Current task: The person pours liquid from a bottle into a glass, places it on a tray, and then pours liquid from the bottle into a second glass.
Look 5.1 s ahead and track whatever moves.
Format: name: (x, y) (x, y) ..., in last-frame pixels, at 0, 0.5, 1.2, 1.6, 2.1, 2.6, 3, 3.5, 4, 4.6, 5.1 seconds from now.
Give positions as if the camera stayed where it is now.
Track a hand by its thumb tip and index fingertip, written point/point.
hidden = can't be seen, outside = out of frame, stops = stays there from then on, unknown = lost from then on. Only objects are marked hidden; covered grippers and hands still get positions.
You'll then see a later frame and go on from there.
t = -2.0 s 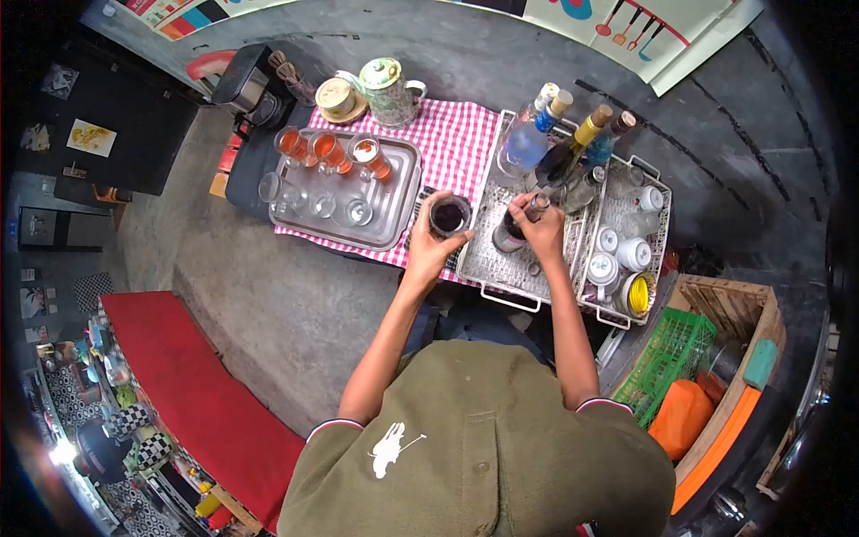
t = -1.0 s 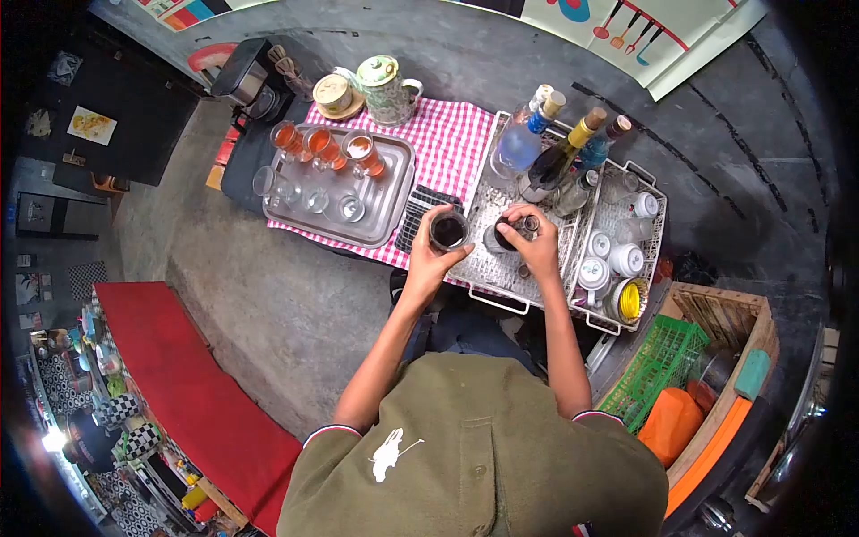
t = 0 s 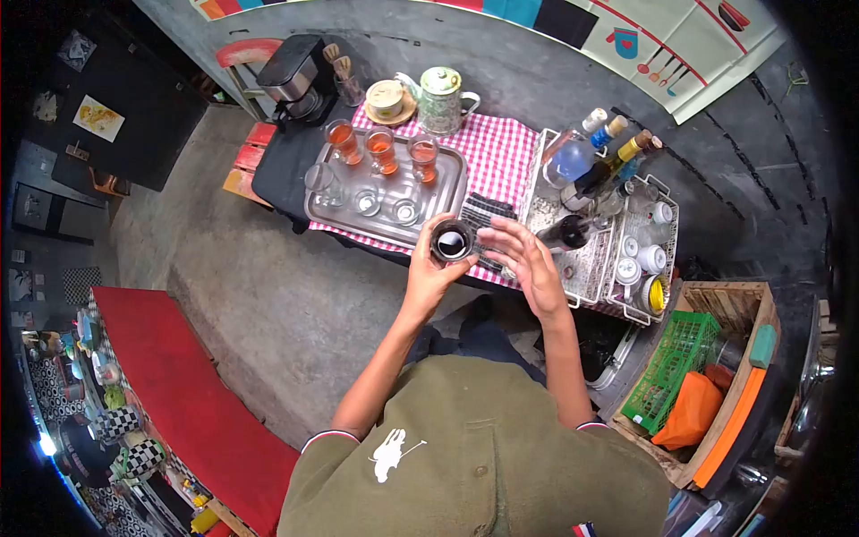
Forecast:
clear glass tumbler: (452, 242) (361, 250) (350, 195) (355, 181) (349, 169) (321, 168) (318, 174) (322, 174) (329, 171) (324, 169) (295, 168)
tall clear footed glass: (322, 184) (322, 184) (322, 184) (322, 184) (322, 184) (322, 184) (322, 184) (324, 182) (325, 182) (304, 175) (294, 176)
left hand: (479, 260)/(454, 214) (386, 269)/(365, 223) (368, 211)/(349, 172) (370, 191)/(353, 159) (288, 176)/(319, 163) (255, 163)/(292, 159) (270, 166)/(295, 168) (322, 198)/(317, 166) (333, 197)/(325, 168) (311, 191)/(308, 161) (303, 194)/(300, 161)
right hand: (531, 233)/(493, 222) (447, 230)/(399, 228) (364, 226)/(358, 174) (359, 203)/(362, 160) (338, 192)/(354, 150) (307, 184)/(330, 153) (305, 186)/(328, 158) (309, 186)/(333, 161) (315, 182)/(339, 159) (309, 182)/(333, 155) (283, 184)/(303, 153)

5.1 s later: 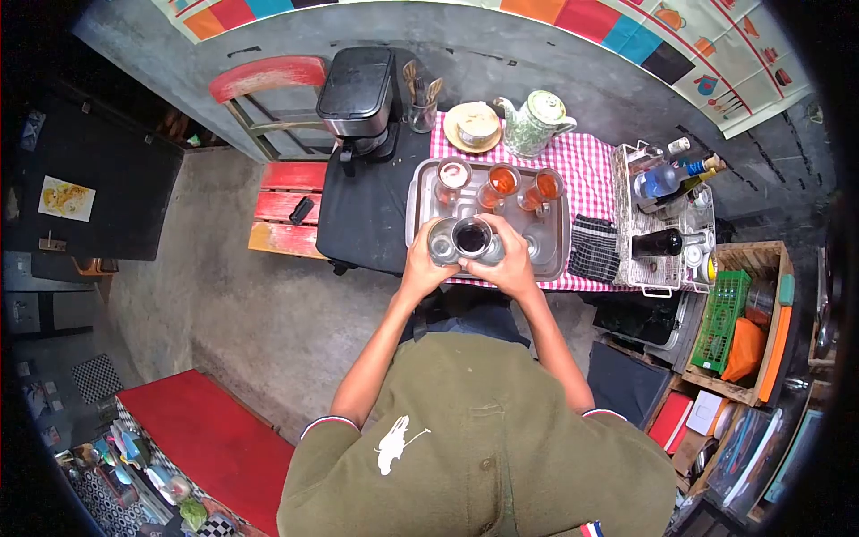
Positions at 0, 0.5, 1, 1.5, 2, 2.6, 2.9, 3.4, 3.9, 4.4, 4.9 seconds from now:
clear glass tumbler: (474, 239) (472, 247) stops

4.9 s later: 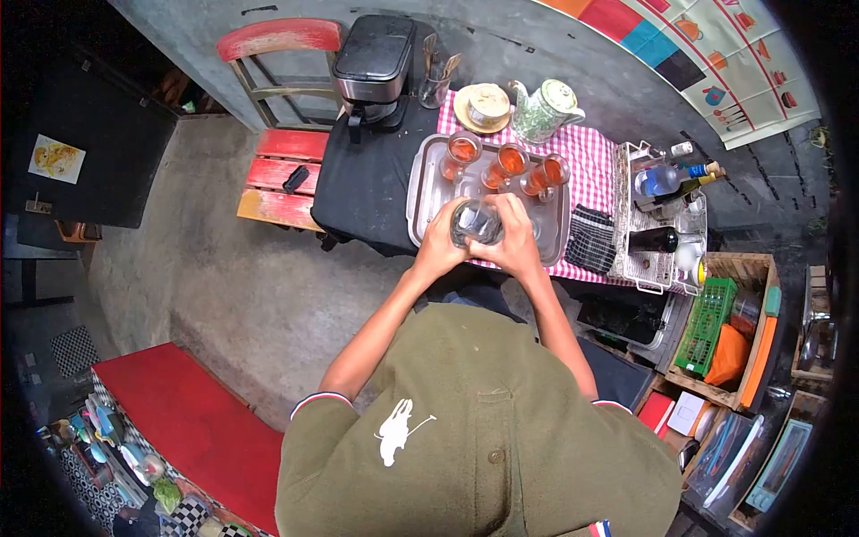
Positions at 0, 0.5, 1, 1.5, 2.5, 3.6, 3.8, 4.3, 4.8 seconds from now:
clear glass tumbler: (481, 222) (478, 222) (478, 222) (479, 223) (481, 223) (483, 210) (490, 202) (506, 214) (508, 215)
left hand: (478, 242)/(463, 199) (475, 242)/(464, 200) (479, 244)/(463, 200) (481, 248)/(462, 202) (475, 249)/(460, 203) (470, 249)/(449, 206) (473, 245)/(444, 205) (467, 238)/(443, 201) (463, 227)/(447, 193)
right hand: (472, 241)/(487, 203) (470, 243)/(484, 205) (471, 245)/(485, 205) (473, 244)/(485, 205) (475, 248)/(486, 207) (475, 222)/(486, 211) (485, 216)/(487, 201) (498, 227)/(502, 206) (500, 232)/(510, 208)

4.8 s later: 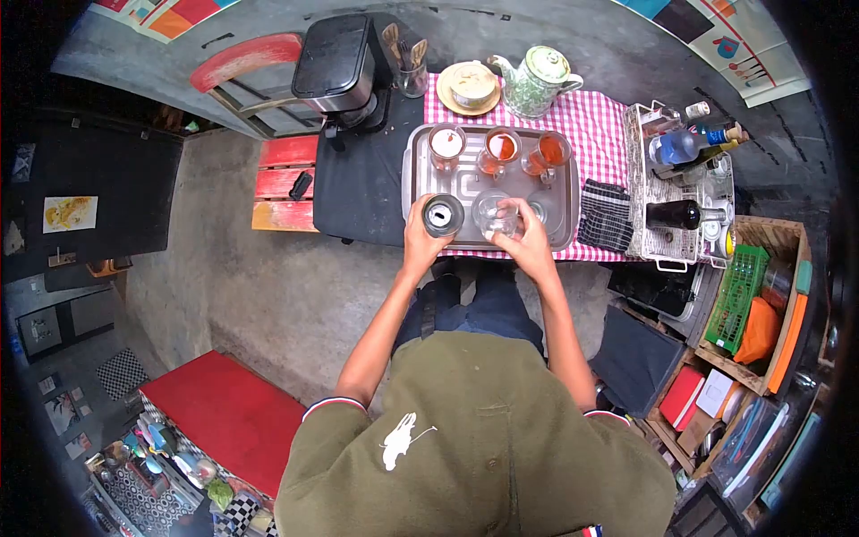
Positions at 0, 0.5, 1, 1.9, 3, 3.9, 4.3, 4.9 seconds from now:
clear glass tumbler: (495, 215) (502, 213) (505, 213) (513, 218) (521, 229) (623, 268) (669, 278) (676, 241)
left hand: (455, 228)/(433, 195) (453, 217)/(421, 185) (460, 217)/(425, 186) (460, 219)/(429, 186) (460, 233)/(420, 193) (545, 233)/(578, 226) (653, 264)/(659, 253) (684, 260)/(678, 226)
right hand: (487, 236)/(498, 206) (492, 230)/(504, 202) (495, 231)/(509, 202) (501, 235)/(514, 208) (507, 246)/(521, 218) (606, 287)/(623, 251) (659, 293)/(674, 264) (669, 258)/(685, 229)

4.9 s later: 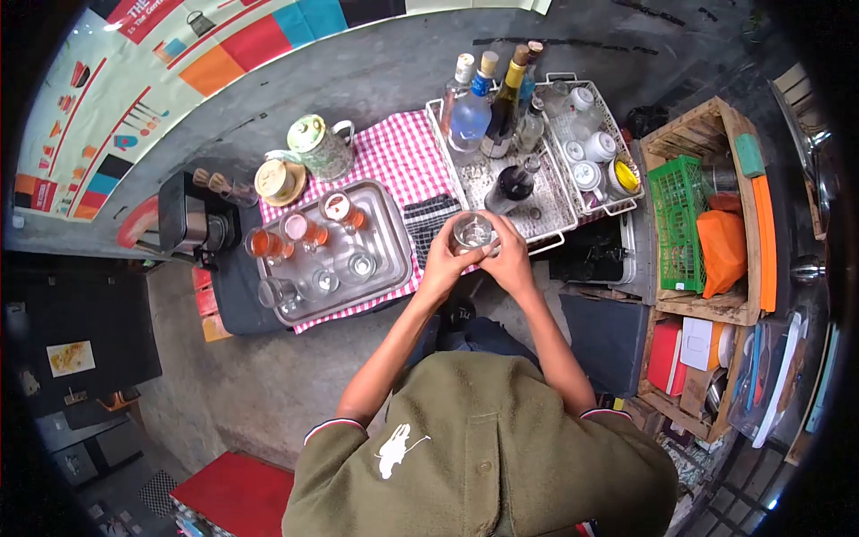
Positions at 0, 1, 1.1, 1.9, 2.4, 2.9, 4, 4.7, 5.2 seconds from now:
clear bottle of dark liquid: (511, 187) (512, 186) (512, 187) (505, 179) (509, 183) (537, 188) (546, 225) (551, 232) (550, 233)
clear glass tumbler: (472, 232) (470, 201) (469, 201) (464, 198) (461, 192) (473, 185) (485, 205) (487, 212) (485, 214)
left hand: (488, 249)/(474, 213) (487, 214)/(464, 185) (489, 213)/(463, 184) (486, 208)/(456, 183) (484, 200)/(449, 175) (498, 196)/(460, 167) (505, 214)/(471, 186) (504, 224)/(474, 194) (501, 226)/(474, 196)
right hand: (477, 253)/(480, 212) (499, 204)/(517, 164) (498, 203)/(516, 163) (492, 195)/(505, 160) (501, 201)/(503, 162) (536, 207)/(525, 169) (548, 245)/(530, 218) (548, 249)/(535, 227) (546, 250)/(534, 229)

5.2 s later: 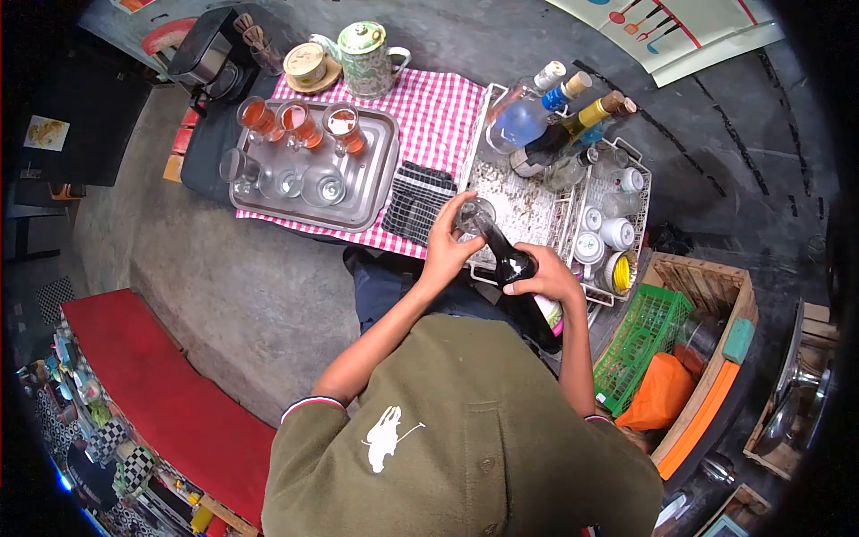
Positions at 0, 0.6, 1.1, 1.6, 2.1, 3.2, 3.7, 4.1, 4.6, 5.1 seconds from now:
clear bottle of dark liquid: (522, 278) (522, 277) (522, 277) (521, 276) (521, 275) (541, 238) (537, 205) (523, 195) (516, 189) (516, 195)
clear glass tumbler: (474, 219) (474, 216) (476, 215) (476, 215) (476, 214) (476, 198) (460, 196) (448, 191) (453, 186) (453, 184)
left hand: (481, 240)/(475, 195) (482, 239)/(475, 195) (482, 238)/(475, 194) (482, 236)/(475, 193) (483, 236)/(476, 192) (492, 218)/(478, 175) (475, 217)/(459, 173) (467, 212)/(449, 169) (470, 207)/(452, 166) (472, 203)/(453, 161)
right hand: (507, 292)/(510, 264) (509, 291)/(508, 260) (507, 288)/(508, 264) (506, 287)/(507, 262) (506, 287)/(507, 262) (527, 247)/(536, 205) (522, 204)/(545, 178) (506, 199)/(534, 170) (493, 195)/(524, 165) (492, 204)/(526, 174)

